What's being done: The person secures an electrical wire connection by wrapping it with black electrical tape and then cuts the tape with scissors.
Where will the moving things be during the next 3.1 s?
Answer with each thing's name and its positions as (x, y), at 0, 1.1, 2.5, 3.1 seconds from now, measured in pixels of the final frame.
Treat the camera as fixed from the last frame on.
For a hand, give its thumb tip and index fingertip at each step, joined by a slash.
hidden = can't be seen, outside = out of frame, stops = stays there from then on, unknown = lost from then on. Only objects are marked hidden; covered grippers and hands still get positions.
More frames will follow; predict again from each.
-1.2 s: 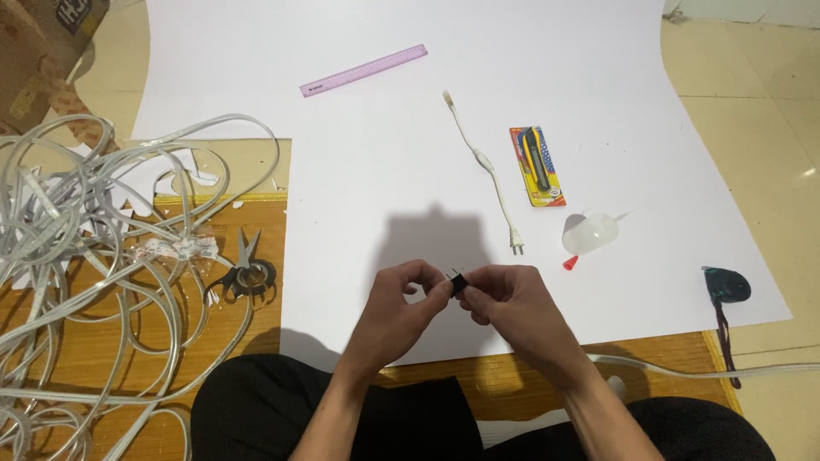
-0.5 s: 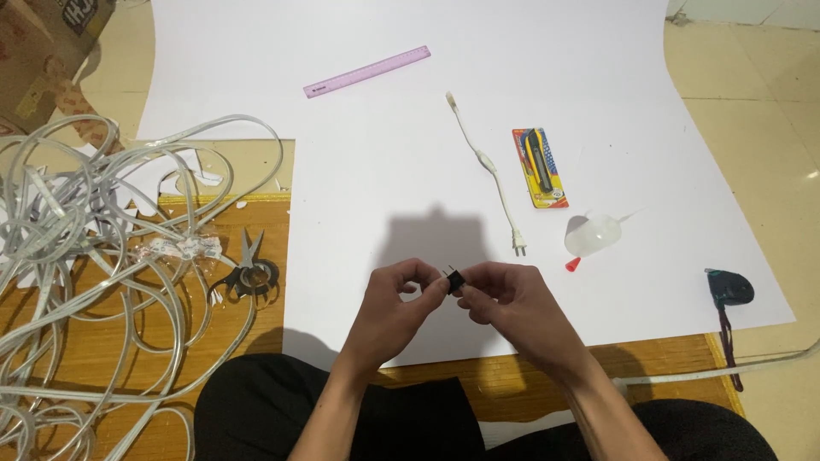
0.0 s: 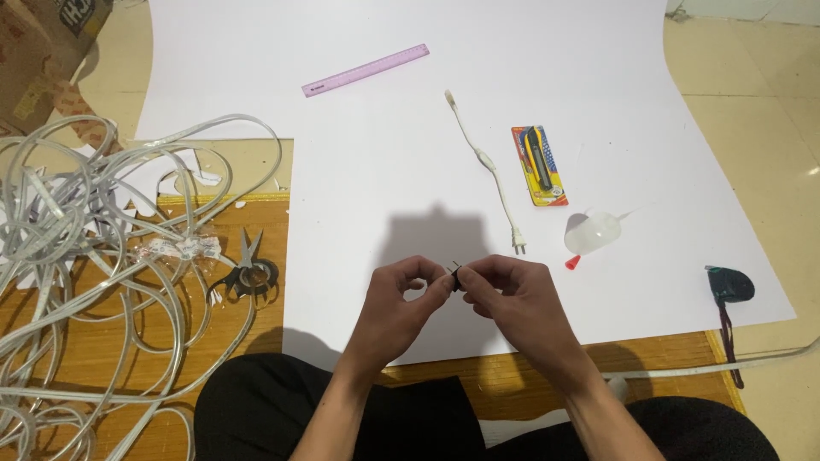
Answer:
right hand: (458, 277)/(456, 282) (458, 285)/(454, 264) (459, 290)/(445, 271) (461, 293)/(474, 253)

